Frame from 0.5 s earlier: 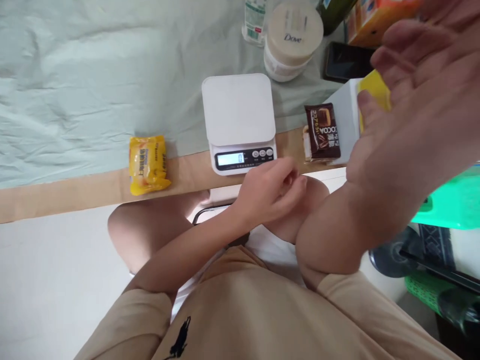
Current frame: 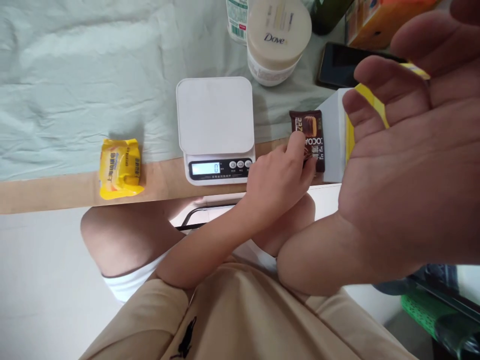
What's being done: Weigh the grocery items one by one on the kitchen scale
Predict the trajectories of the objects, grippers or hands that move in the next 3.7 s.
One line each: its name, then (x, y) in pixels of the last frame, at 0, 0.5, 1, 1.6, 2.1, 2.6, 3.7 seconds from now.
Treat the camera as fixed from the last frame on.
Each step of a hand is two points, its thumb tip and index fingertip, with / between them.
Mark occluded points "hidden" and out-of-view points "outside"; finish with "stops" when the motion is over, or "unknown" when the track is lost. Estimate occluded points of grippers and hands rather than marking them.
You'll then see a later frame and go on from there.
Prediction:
brown cocoa biscuit packet: (309, 138) (248, 97) (199, 105) (208, 125) (208, 125) (208, 125) (133, 163)
left hand: (309, 159)/(302, 155) (261, 131)/(237, 144) (206, 132)/(196, 128) (176, 126)/(195, 127) (141, 123)/(179, 124) (148, 135)/(171, 147) (75, 132)/(114, 147)

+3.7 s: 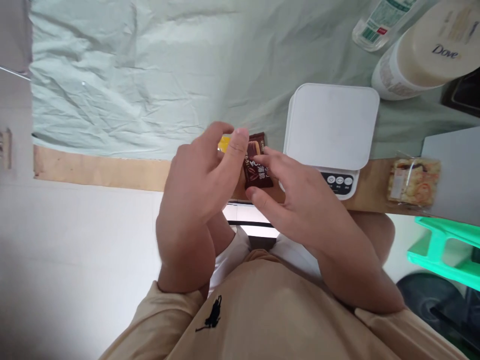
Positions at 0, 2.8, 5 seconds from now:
small yellow packet: (223, 144) hidden (218, 165)
left hand: (243, 126)/(237, 140) (337, 112)/(340, 93) unknown
right hand: (246, 187)/(247, 169) outside/(440, 87) (182, 175)/(194, 163)

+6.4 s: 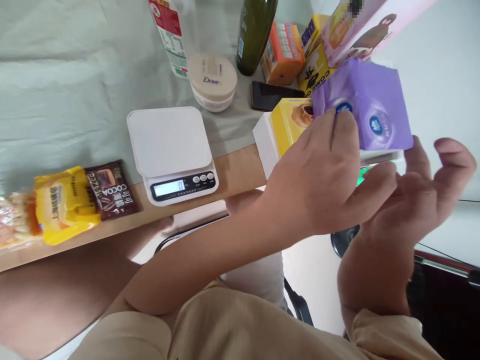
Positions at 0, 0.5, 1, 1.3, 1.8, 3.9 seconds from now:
purple tissue pack: (364, 108) (287, 100) (193, 131) outside stops
left hand: (394, 163)/(359, 141) (329, 255)/(272, 106) (121, 211)/(107, 149) (1, 194)/(62, 186) (53, 181)/(105, 186) unknown
right hand: (389, 183)/(436, 150) (305, 201)/(321, 149) (192, 189)/(193, 161) (231, 177)/(229, 164) (223, 177)/(226, 164) (267, 242)/(274, 220)

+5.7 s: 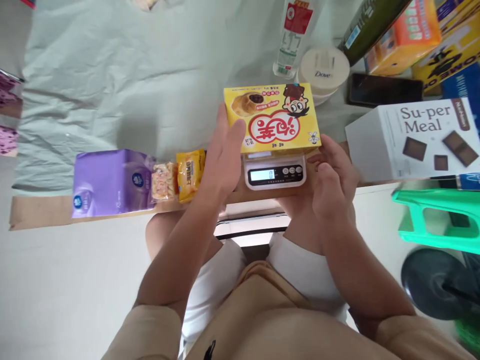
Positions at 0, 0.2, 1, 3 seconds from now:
yellow cream puff box: (271, 119) (274, 119) (274, 119) (67, 147)
right hand: (317, 165)/(315, 139) (325, 170)/(324, 146) (327, 172)/(327, 157) (76, 140)/(70, 119)

